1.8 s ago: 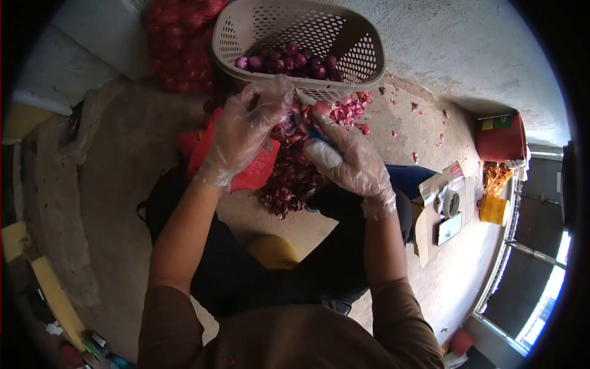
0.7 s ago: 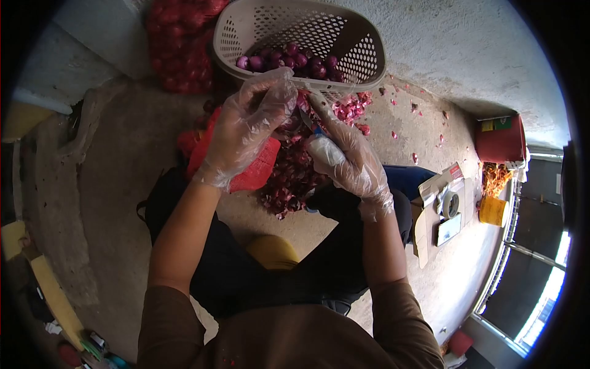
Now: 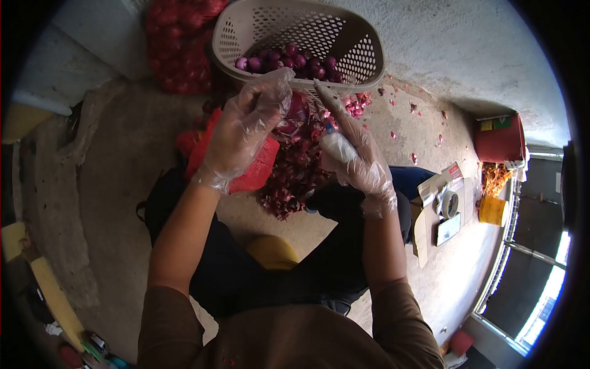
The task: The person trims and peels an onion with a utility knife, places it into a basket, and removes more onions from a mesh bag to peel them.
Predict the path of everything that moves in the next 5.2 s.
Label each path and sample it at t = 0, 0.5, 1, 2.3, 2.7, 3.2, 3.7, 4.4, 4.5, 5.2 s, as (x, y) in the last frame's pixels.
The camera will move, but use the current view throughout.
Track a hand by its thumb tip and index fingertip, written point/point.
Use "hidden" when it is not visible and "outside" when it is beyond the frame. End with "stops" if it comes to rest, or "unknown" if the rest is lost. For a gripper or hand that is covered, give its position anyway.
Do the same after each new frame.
red onion: (289, 114) (294, 124) (286, 108) (277, 112) (260, 105) (271, 108) (279, 107) (292, 108) (293, 108) (281, 107)
blue utility knife: (328, 127) (318, 125) (319, 131) (310, 122) (323, 117) (315, 128) (306, 132) (318, 122) (320, 121) (322, 127)
left hand: (281, 110)/(286, 74) (283, 122)/(288, 91) (268, 101)/(279, 69) (261, 113)/(267, 74) (245, 96)/(273, 78) (257, 97)/(277, 70) (267, 101)/(282, 76) (279, 102)/(289, 71) (280, 103)/(289, 71) (269, 95)/(277, 72)
right hand: (322, 138)/(318, 103) (316, 142)/(309, 104) (317, 148)/(311, 103) (305, 132)/(303, 97) (320, 130)/(317, 96) (305, 142)/(325, 86) (299, 146)/(309, 96) (308, 135)/(313, 97) (310, 134)/(315, 99) (317, 136)/(321, 95)

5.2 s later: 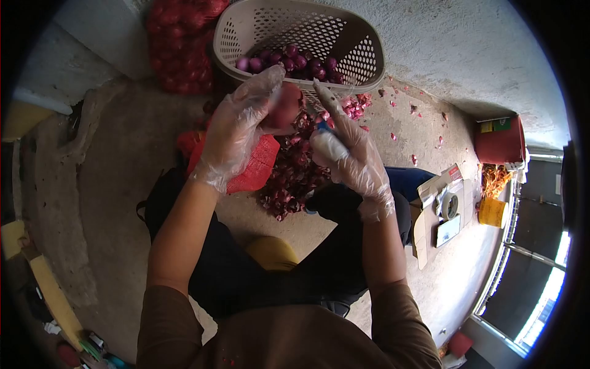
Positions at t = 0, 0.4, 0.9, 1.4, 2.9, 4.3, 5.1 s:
red onion: (282, 106) (282, 120) (278, 120) (291, 118) (288, 105) (291, 124) (284, 132)
blue utility knife: (323, 126) (315, 135) (304, 142) (325, 121) (336, 114) (312, 136) (313, 138)
left hand: (269, 94)/(278, 71) (278, 100)/(289, 79) (274, 92)/(280, 74) (281, 102)/(290, 81) (263, 96)/(283, 78) (279, 104)/(299, 87) (268, 105)/(290, 103)
right hand: (317, 135)/(321, 95) (305, 150)/(312, 98) (297, 156)/(303, 99) (318, 133)/(315, 100) (332, 123)/(331, 91) (304, 150)/(317, 97) (304, 152)/(306, 108)

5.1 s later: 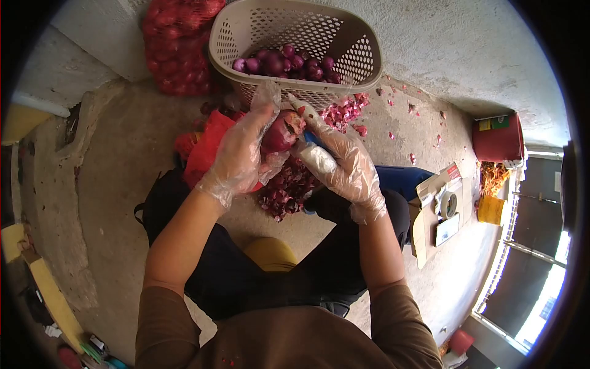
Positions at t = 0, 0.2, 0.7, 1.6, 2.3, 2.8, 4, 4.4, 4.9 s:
red onion: (281, 132) (281, 134) (271, 138) (286, 136) (284, 133) (278, 126) (280, 153) (276, 140) (265, 121)
blue utility knife: (310, 137) (309, 136) (304, 139) (313, 125) (314, 126) (322, 129) (308, 136) (339, 122) (318, 136)
left hand: (264, 105)/(287, 103) (264, 105)/(289, 106) (262, 114)/(282, 120) (274, 108)/(290, 100) (272, 119)/(289, 99) (246, 108)/(289, 96) (264, 147)/(292, 122) (261, 137)/(294, 113) (255, 117)/(282, 92)
right hand: (301, 152)/(302, 107) (302, 153)/(301, 112) (299, 156)/(293, 119) (313, 133)/(300, 106) (316, 135)/(300, 107) (324, 144)/(308, 107) (307, 141)/(294, 118) (334, 133)/(320, 106) (307, 157)/(318, 100)

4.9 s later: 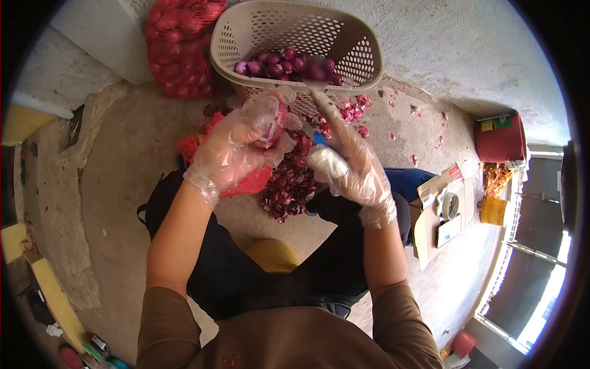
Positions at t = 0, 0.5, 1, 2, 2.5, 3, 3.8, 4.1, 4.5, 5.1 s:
red onion: (266, 125) (279, 135) (278, 126) (284, 136) (284, 138) (268, 118) (279, 148) (276, 133) (268, 108) (266, 103)
blue utility knife: (318, 138) (306, 135) (307, 149) (313, 124) (322, 119) (350, 118) (318, 134) (336, 125) (328, 141) (325, 138)
left hand: (256, 121)/(282, 96) (266, 129)/(283, 103) (261, 118)/(285, 103) (275, 121)/(293, 109) (273, 130)/(292, 113) (260, 128)/(279, 94) (273, 163)/(290, 136) (271, 124)/(289, 117) (251, 91)/(276, 99) (252, 87)/(267, 84)
right hand: (307, 160)/(318, 103) (297, 155)/(299, 102) (298, 162)/(310, 98) (307, 143)/(306, 103) (315, 136)/(315, 102) (333, 131)/(341, 80) (312, 147)/(312, 101) (328, 139)/(330, 106) (320, 150)/(335, 113) (324, 147)/(321, 107)

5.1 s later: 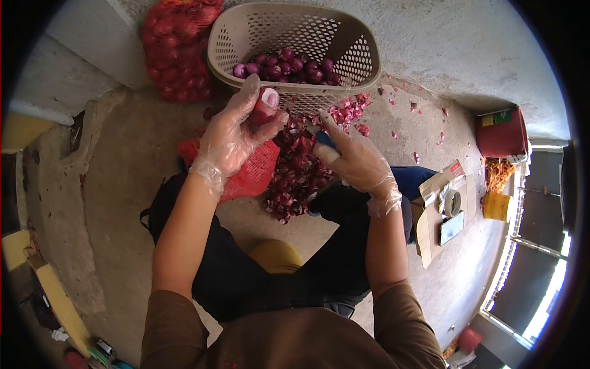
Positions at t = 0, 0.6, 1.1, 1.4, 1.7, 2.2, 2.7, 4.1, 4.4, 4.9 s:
red onion: (264, 106) (270, 110) (281, 115) (281, 120) (290, 124) (274, 111) (283, 123) (286, 127) (298, 147) (291, 87)
blue utility knife: (324, 139) (314, 133) (303, 132) (306, 129) (314, 127) (321, 133) (311, 131) (324, 133) (322, 142) (315, 138)
left hand: (249, 90)/(264, 87) (251, 97)/(264, 85) (280, 118)/(273, 94) (269, 116)/(271, 94) (260, 118)/(281, 91) (252, 102)/(268, 84) (260, 107)/(285, 95) (266, 109)/(283, 98) (295, 129)/(296, 103) (296, 66)/(293, 63)
right hand: (323, 148)/(319, 108) (308, 147)/(316, 107) (295, 143)/(309, 100) (297, 144)/(306, 98) (307, 141)/(306, 107) (312, 146)/(318, 93) (299, 156)/(308, 98) (314, 143)/(339, 88) (312, 149)/(330, 102) (318, 152)/(319, 120)

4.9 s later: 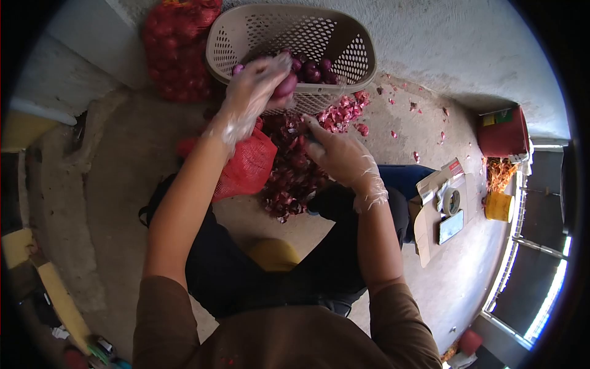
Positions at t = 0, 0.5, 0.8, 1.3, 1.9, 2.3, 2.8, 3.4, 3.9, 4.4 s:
blue utility knife: (309, 135) (311, 138) (275, 144) (278, 121) (294, 109) (306, 104) (279, 112) (236, 207) (226, 210) (224, 213)
nearly empty red mesh bag: (236, 163) (230, 160) (241, 153) (237, 149) (246, 136) (253, 131) (239, 147) (238, 189) (235, 191) (233, 188)
left hand: (286, 65)/(286, 62) (218, 122)/(207, 139) (236, 130)/(239, 131) (246, 134)/(235, 156) (253, 138)/(257, 134) (248, 164)/(240, 162) (267, 164)/(269, 160) (226, 187)/(224, 186) (227, 194)/(224, 193) (230, 197)/(226, 196)
right hand: (311, 148)/(313, 117) (306, 149)/(318, 117) (268, 170)/(279, 117) (273, 142)/(279, 96) (284, 132)/(289, 86) (288, 107)/(301, 89) (260, 129)/(267, 94) (206, 230)/(196, 166) (210, 229)/(191, 187) (209, 227)/(191, 196)

